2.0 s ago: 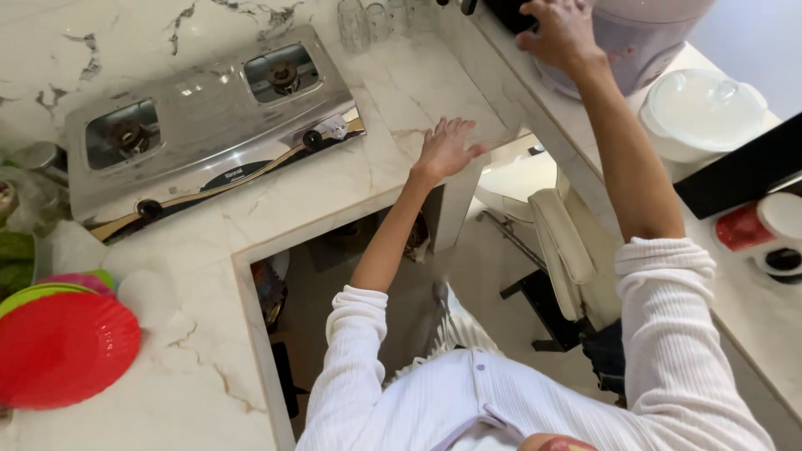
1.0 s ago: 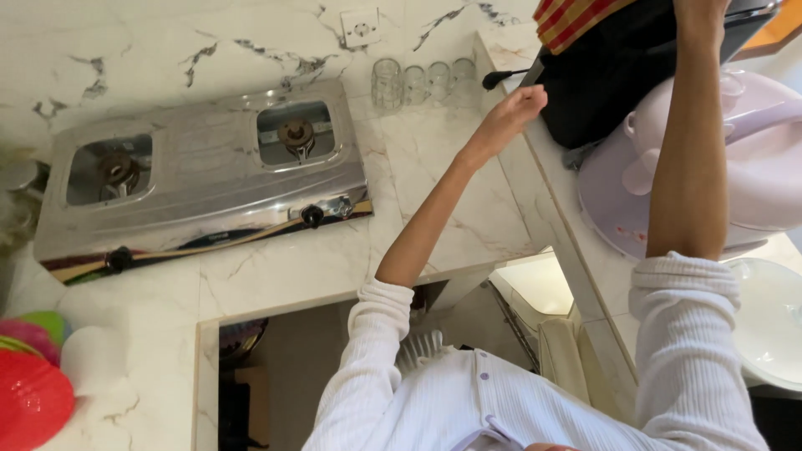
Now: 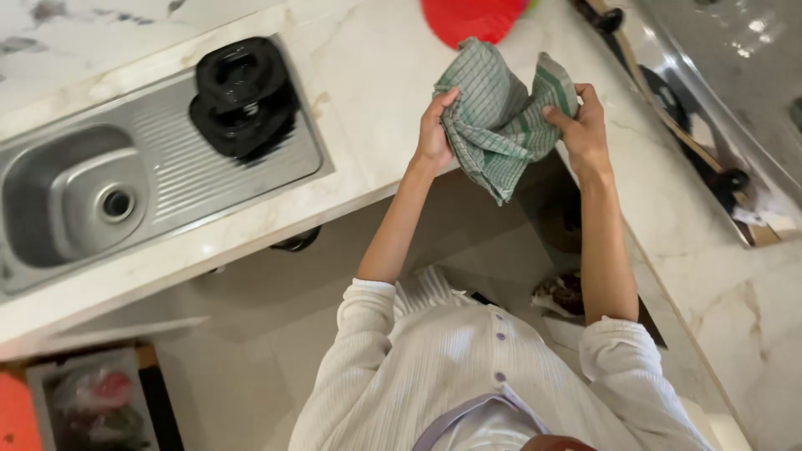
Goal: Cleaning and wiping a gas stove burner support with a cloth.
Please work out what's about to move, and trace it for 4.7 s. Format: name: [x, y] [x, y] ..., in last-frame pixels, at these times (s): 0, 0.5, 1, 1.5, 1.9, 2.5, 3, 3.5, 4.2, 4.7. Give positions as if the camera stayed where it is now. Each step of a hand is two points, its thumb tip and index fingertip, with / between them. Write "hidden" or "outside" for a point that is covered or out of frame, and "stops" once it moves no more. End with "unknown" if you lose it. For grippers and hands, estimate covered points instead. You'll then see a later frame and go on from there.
green checked cloth: [501, 119] [348, 134] [369, 87] [450, 60] [474, 63] [382, 63] [237, 138] [74, 135] [64, 120] [30, 130]
black burner support: [241, 75] [241, 75] [241, 75] [312, 34] [344, 31] [21, 98] outside outside outside outside
left hand: [454, 92]/[470, 91] [318, 116]/[333, 118] [280, 100]/[271, 103] [319, 84]/[313, 87] [341, 74]/[339, 81] [132, 104]/[121, 109] [88, 180]/[75, 176] [48, 197]/[94, 196] [29, 202]/[79, 206] [23, 205]/[74, 204]
right hand: [545, 110]/[557, 94] [378, 142]/[358, 113] [372, 80]/[365, 73] [462, 56]/[455, 29] [486, 58]/[481, 29] [395, 58]/[381, 27] [229, 138]/[216, 107] [40, 151]/[27, 130] [36, 126]/[32, 98] outside

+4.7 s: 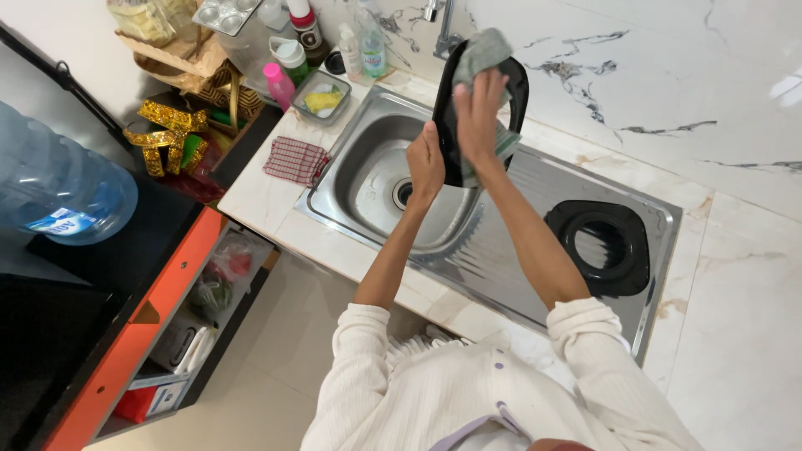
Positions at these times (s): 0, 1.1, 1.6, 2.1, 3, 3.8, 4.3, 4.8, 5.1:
green checked cloth: [484, 88] [492, 92] [461, 117] [452, 120] [521, 125] [451, 88] [466, 62] [490, 113] [501, 137]
black burner support: [481, 113] [464, 91] [472, 93] [481, 107] [472, 95] [493, 110] [480, 115] [474, 113] [458, 102]
left hand: [429, 122]/[438, 141] [411, 117]/[420, 140] [423, 115]/[442, 119] [429, 128]/[451, 121] [409, 125]/[433, 137] [426, 126]/[436, 141] [421, 130]/[426, 151] [411, 123]/[422, 147] [404, 119]/[419, 135]
right hand: [462, 86]/[472, 60] [503, 73]/[513, 55] [463, 132]/[478, 109] [455, 137]/[449, 115] [513, 122]/[538, 107] [444, 98]/[449, 76] [445, 88]/[452, 76] unknown

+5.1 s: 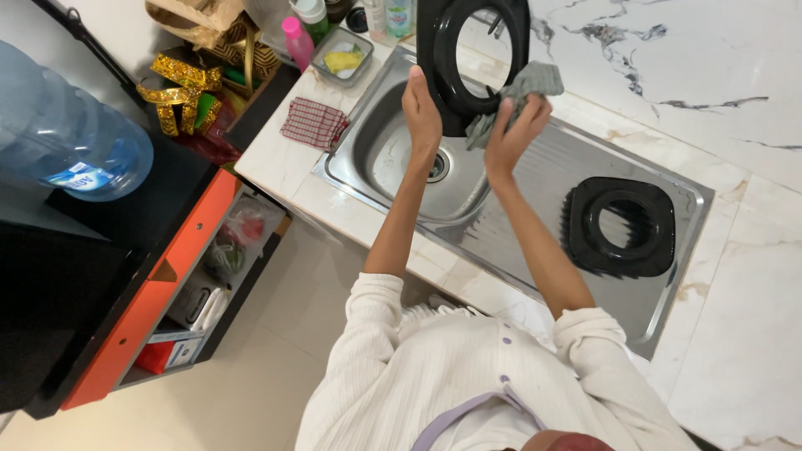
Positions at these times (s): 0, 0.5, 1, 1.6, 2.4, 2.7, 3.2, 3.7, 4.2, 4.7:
green checked cloth: [519, 95] [455, 93] [483, 161] [484, 119] [560, 110] [539, 172] [565, 191] [509, 172] [511, 166] [520, 161]
black burner support: [475, 53] [489, 78] [507, 146] [523, 146] [500, 130] [490, 126] [532, 142] [530, 140] [547, 128] [552, 128]
left hand: [417, 72]/[432, 91] [430, 92]/[456, 100] [452, 163]/[473, 171] [462, 157]/[473, 169] [439, 144]/[449, 166] [429, 141]/[449, 154] [485, 135]/[482, 129] [508, 136]/[517, 138] [510, 120]/[526, 131] [510, 124]/[519, 140]
right hand: [511, 96]/[525, 89] [455, 118]/[456, 110] [470, 186]/[477, 176] [473, 135]/[479, 121] [563, 92]/[571, 98] [544, 152]/[545, 150] [550, 183]/[568, 172] [483, 186]/[516, 150] [489, 183]/[519, 134] [519, 175]/[524, 138]

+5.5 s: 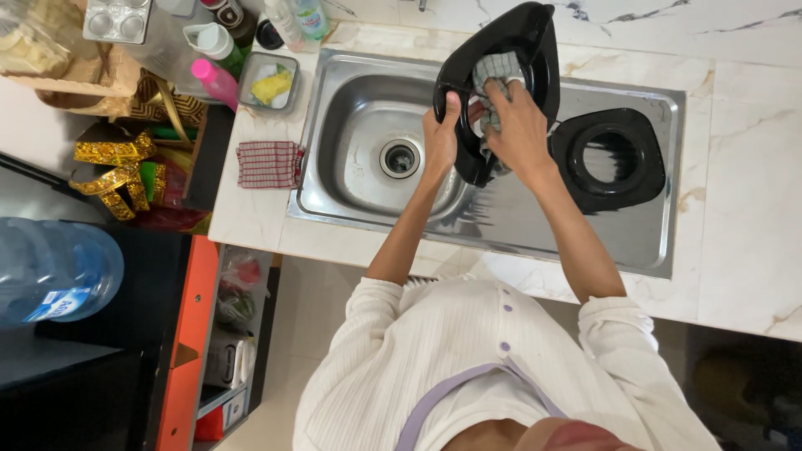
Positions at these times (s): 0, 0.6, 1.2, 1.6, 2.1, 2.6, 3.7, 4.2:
green checked cloth: [497, 94] [514, 106] [519, 89] [533, 71] [493, 154] [527, 113] [545, 105] [470, 106]
black burner support: [499, 93] [498, 81] [501, 65] [495, 76] [485, 75] [482, 72] [448, 55] [491, 69]
left hand: [451, 96]/[470, 90] [463, 110]/[473, 89] [461, 100]/[470, 80] [454, 100]/[469, 80] [430, 86]/[451, 69] [423, 83]/[450, 66] [396, 92]/[419, 66] [425, 91]/[466, 71]
right hand: [489, 125]/[487, 82] [501, 114]/[524, 70] [511, 124]/[512, 85] [527, 125]/[531, 89] [505, 160]/[491, 131] [528, 133]/[529, 107] [540, 86]/[560, 73] [458, 142]/[454, 125]

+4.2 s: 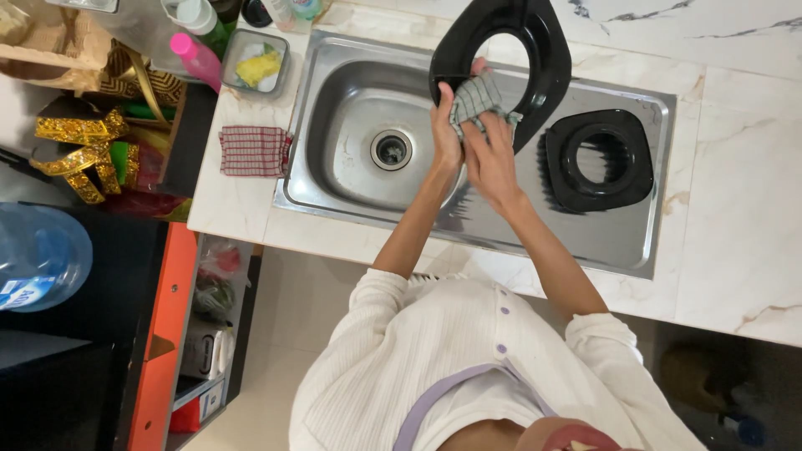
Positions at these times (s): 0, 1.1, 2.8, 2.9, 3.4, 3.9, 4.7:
green checked cloth: [479, 105] [511, 139] hidden [586, 52] [556, 89] [568, 70] [542, 114]
black burner support: [501, 68] [506, 100] [495, 123] [495, 113] [500, 118] [504, 111] [482, 95]
left hand: [433, 87]/[474, 69] [477, 113]/[488, 87] [452, 146]/[471, 118] [450, 140]/[468, 112] [448, 140]/[473, 107] [458, 142]/[478, 112] [429, 126]/[445, 90]
right hand: [465, 141]/[462, 124] [530, 127]/[529, 112] unknown

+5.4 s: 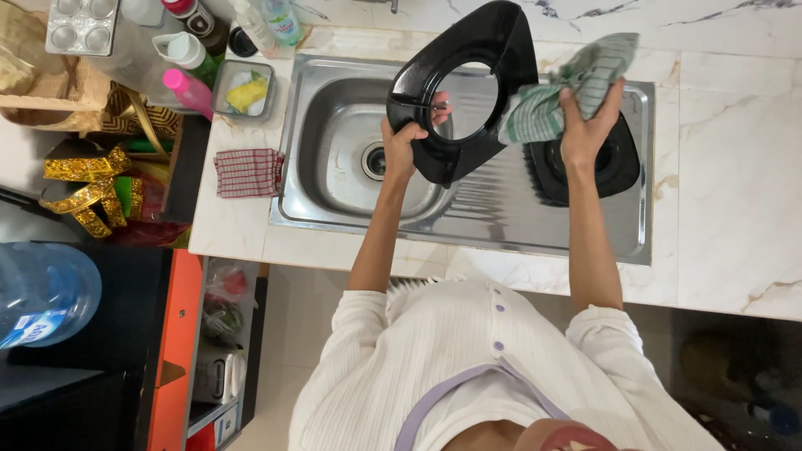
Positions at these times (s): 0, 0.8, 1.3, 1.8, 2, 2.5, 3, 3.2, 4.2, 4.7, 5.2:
green checked cloth: [570, 93] [517, 108] [545, 77] [569, 76] [558, 101] [492, 98] [509, 95] [508, 94] [505, 35] [509, 56] [534, 22]
black burner support: [462, 96] [456, 80] [454, 84] [449, 81] [428, 53] [462, 68] [464, 77] [466, 82] [466, 98] [467, 109] [478, 115]
left hand: [422, 134]/[434, 101] [430, 135]/[425, 97] [419, 138]/[423, 104] [406, 127]/[409, 91] [398, 115]/[394, 77] [436, 129]/[431, 90] [439, 134]/[438, 98] [443, 137]/[441, 103] [431, 130]/[437, 101] [435, 143]/[446, 115] [446, 135]/[458, 111]
right hand: [554, 97]/[590, 72] [499, 115]/[552, 106] [543, 78]/[556, 55] [563, 85]/[580, 55] [542, 121]/[565, 91] [485, 114]/[497, 61] [499, 126]/[497, 79] [492, 126]/[496, 78] [510, 65]/[528, 1] [506, 69]/[523, 14] [539, 48]/[545, 2]

